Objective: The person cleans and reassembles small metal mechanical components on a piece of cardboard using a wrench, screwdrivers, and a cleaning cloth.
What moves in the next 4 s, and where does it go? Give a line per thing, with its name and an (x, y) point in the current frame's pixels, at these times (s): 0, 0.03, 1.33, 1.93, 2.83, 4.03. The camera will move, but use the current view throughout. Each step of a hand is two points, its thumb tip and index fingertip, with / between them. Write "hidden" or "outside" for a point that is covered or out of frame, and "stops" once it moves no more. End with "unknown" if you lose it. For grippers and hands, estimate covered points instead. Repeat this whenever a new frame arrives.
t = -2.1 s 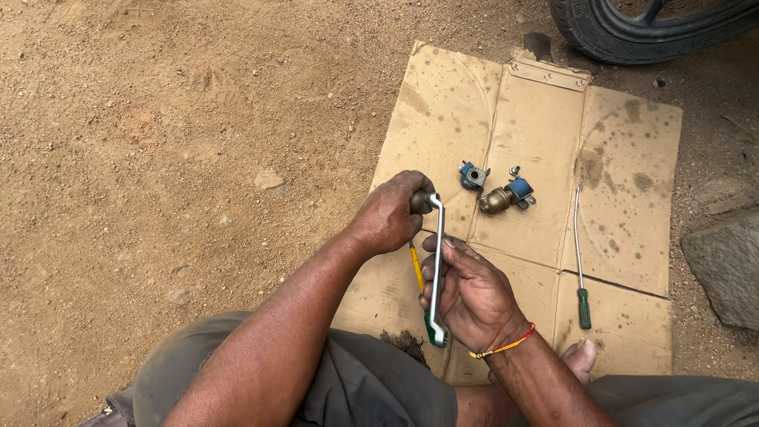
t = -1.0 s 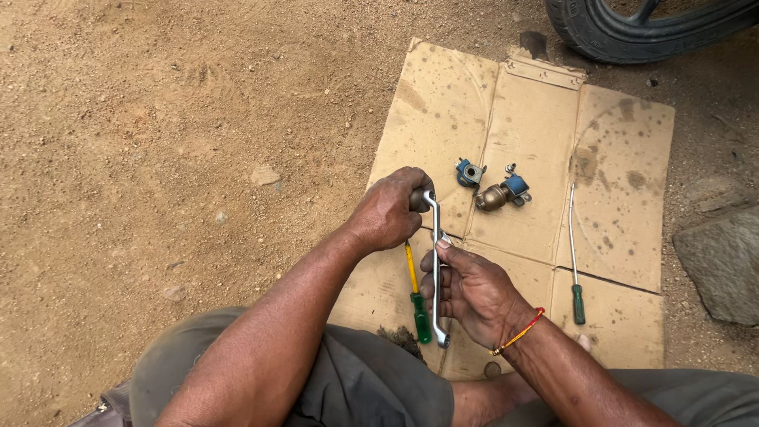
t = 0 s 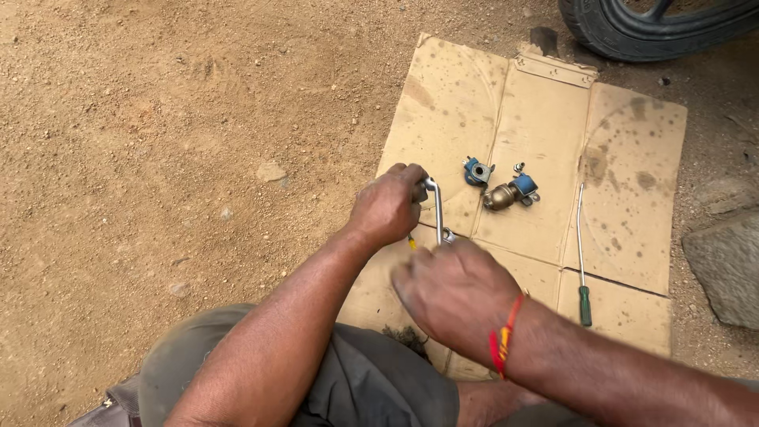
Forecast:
small silver ring wrench: (439, 235) (442, 243) (493, 219) stops
yellow-shaft screwdriver with green handle: (413, 246) (413, 246) (471, 255) (525, 265) stops
brass dome-shaped cup: (419, 192) (416, 190) (416, 204) (425, 196) (434, 203) (430, 211)
brass flanged cap with tube: hidden hidden (404, 226) (436, 223) (439, 228) (439, 233)
left hand: (412, 202)/(420, 182) (412, 196)/(419, 175) (427, 189)/(426, 199) (412, 182)/(424, 185) (422, 181)/(436, 182) (430, 182)/(423, 194)
right hand: (430, 287)/(426, 272) (437, 303)/(435, 294) (467, 259)/(464, 256) (450, 242)/(444, 254) (435, 241)/(433, 255) (435, 247)/(436, 257)

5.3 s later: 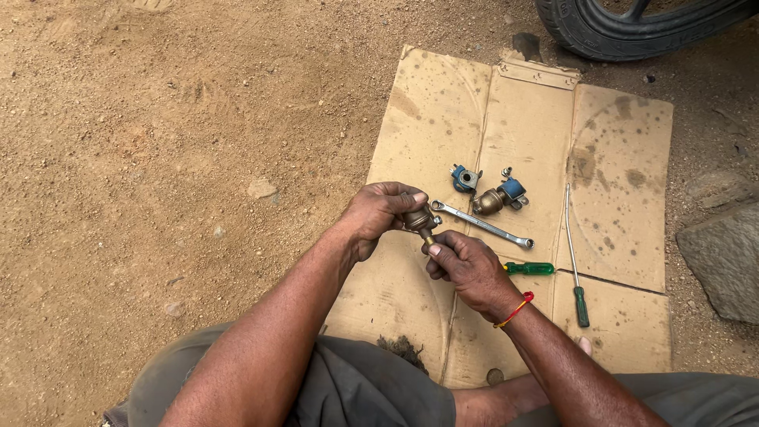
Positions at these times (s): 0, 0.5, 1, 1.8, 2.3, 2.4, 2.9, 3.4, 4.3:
brass dome-shaped cup: (416, 216) (423, 225) (393, 184) (399, 195) (404, 201) (405, 202) (400, 211) (392, 222) (439, 227)
brass flanged cap with tube: (426, 234) (431, 242) (423, 243) (425, 255) (421, 267) (422, 267) (390, 287) stops
small silver cylindrical ring insert: hidden hidden (394, 186) (398, 195) (405, 202) hidden hidden hidden (444, 230)
left hand: (422, 194)/(424, 200) (432, 208)/(431, 213) (378, 165)/(394, 170) (390, 172)/(416, 183) (398, 177)/(416, 183) (402, 183)/(411, 182) (400, 210)/(402, 200) (397, 219)/(394, 213) (427, 223)/(442, 213)
right hand: (432, 246)/(426, 256) (424, 252)/(432, 270) (424, 258)/(416, 269) (432, 267)/(438, 258) (435, 277)/(436, 262) (438, 276)/(438, 254) (438, 274)/(447, 256) (436, 272)/(444, 255) (434, 247)/(452, 215)

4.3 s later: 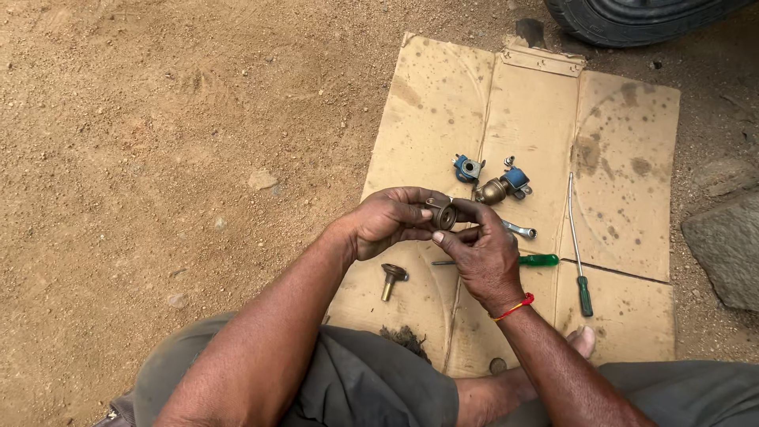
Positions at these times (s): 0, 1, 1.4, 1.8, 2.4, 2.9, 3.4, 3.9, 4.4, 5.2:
brass dome-shaped cup: (441, 216) (443, 235) (440, 226) (439, 188) (418, 213) (421, 224) stops
small silver cylindrical ring insert: (446, 218) hidden hidden (387, 180) (387, 180) (380, 171) (428, 195) (410, 195) (416, 203) (433, 206)
left hand: (429, 212)/(444, 202) (431, 212)/(431, 208) (402, 207)/(392, 203) (391, 209)/(388, 204) (390, 215)/(374, 209) (385, 208)/(367, 199) (417, 193)/(421, 190) (409, 186)/(415, 185) (415, 192)/(424, 193) (421, 193)/(431, 199)
right hand: (436, 236)/(454, 204) (432, 245)/(441, 237) (440, 214)/(438, 215) (420, 189)/(430, 184) (416, 216)/(420, 206) (393, 184)/(386, 170) (431, 214)/(434, 188) (429, 228)/(445, 232) (426, 222)/(442, 206) (443, 215)/(444, 193)

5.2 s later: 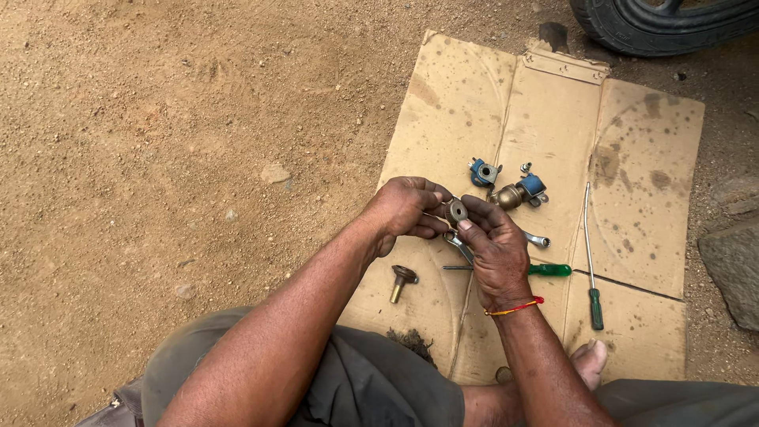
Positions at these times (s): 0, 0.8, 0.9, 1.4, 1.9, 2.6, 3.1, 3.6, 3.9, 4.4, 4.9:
small silver cylindrical ring insert: (457, 211) (423, 222) (416, 224) (417, 206) (427, 190) (478, 256) (465, 249) (473, 265) (475, 266) (480, 253) (463, 261)
dirty dark cleaning rag: (410, 343) (410, 343) (414, 354) (409, 301) (411, 308) (531, 299) (492, 269) (482, 256) (486, 270) stops
left hand: (439, 196)/(448, 202) (419, 206)/(421, 200) (408, 215)/(412, 204) (409, 194)/(406, 183) (410, 175)/(408, 162) (450, 239)/(443, 226) (451, 237)/(444, 224) (454, 257)/(450, 241) (448, 255)/(444, 238) (457, 233)/(452, 227) (441, 239)/(442, 233)
right hand: (460, 220)/(462, 197) (421, 300)/(432, 294) (402, 346)/(425, 332) (414, 308)/(412, 293) (402, 289)/(403, 291) (529, 262)/(544, 249) (489, 239)/(496, 220) (464, 248)/(466, 243) (482, 239)/(481, 227) (493, 238)/(496, 231) (449, 259)/(451, 245)

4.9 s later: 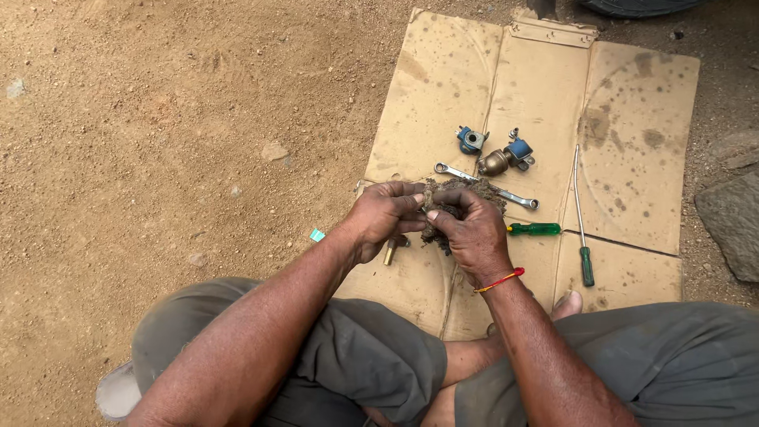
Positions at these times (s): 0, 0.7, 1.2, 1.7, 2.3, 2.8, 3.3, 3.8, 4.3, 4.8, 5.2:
long steel screwdriver with dark green handle: (580, 217) (580, 217) (580, 217) (580, 217) (580, 217) (580, 217) (580, 217) (580, 217) (580, 217) (581, 164) (543, 71)
small silver cylindrical ring insert: (425, 202) (434, 202) (429, 182) (419, 198) (420, 200) (420, 188) (409, 171) (394, 161) (395, 166) (401, 172) (394, 170)
dirty dark cleaning rag: (458, 213) (447, 223) (459, 218) (469, 205) (464, 205) (452, 218) (494, 209) (431, 291) (438, 284) stops
left hand: (420, 198)/(424, 194) (435, 207)/(438, 189) (419, 178)/(432, 182) (416, 179)/(418, 201) (420, 180)/(423, 205) (410, 168)/(428, 189) (393, 155)/(419, 170) (379, 144)/(407, 160) (383, 150)/(406, 170) (391, 151)/(414, 167) (389, 147)/(411, 179)
right hand: (427, 215)/(430, 202) (448, 200)/(453, 189) (478, 190)/(484, 179) (439, 212)/(426, 188) (432, 205)/(431, 186) (478, 204)/(467, 194) (551, 169)/(550, 158) (411, 279)/(414, 271) (603, 214)/(597, 198) (585, 206)/(592, 194) (596, 124)/(593, 101)

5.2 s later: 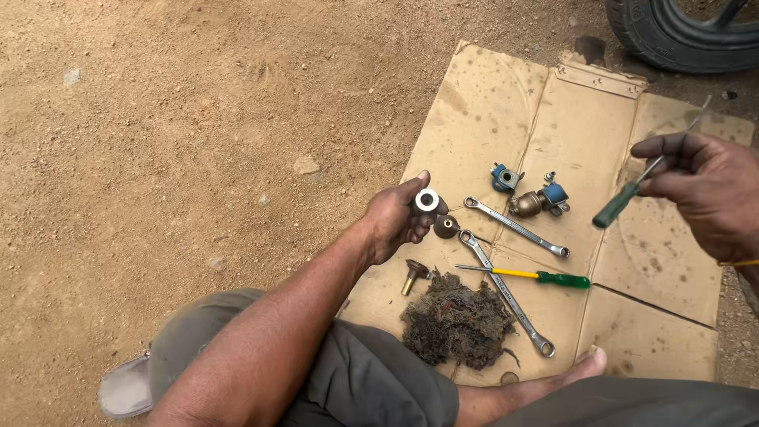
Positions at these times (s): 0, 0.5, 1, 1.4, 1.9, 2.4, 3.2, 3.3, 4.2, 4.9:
long steel screwdriver with dark green handle: (655, 165) (614, 223) (546, 273) (535, 282) (549, 286) (547, 283) (592, 271) (613, 263) (567, 261) (547, 259)
small silver cylindrical ring insert: (427, 200) (436, 209) (438, 216) (438, 217) (440, 220) (442, 222) (439, 218) (437, 218) (440, 222) (431, 211)
left hand: (425, 177)/(443, 212) (435, 184)/(452, 219) (441, 192)/(447, 225) (441, 193)/(445, 225) (444, 195)/(441, 225) (446, 196)/(444, 230) (441, 192)/(445, 227) (440, 192)/(445, 227) (442, 196)/(442, 230) (435, 201)/(440, 206)
right hand: (643, 181)/(641, 156) (595, 202)/(583, 200) (512, 256)/(508, 236) (502, 265)/(497, 247) (507, 265)/(503, 247) (502, 265)/(497, 248) (541, 247)/(536, 234) (552, 237)/(549, 226) (519, 246)/(515, 229) (531, 269)/(540, 272)

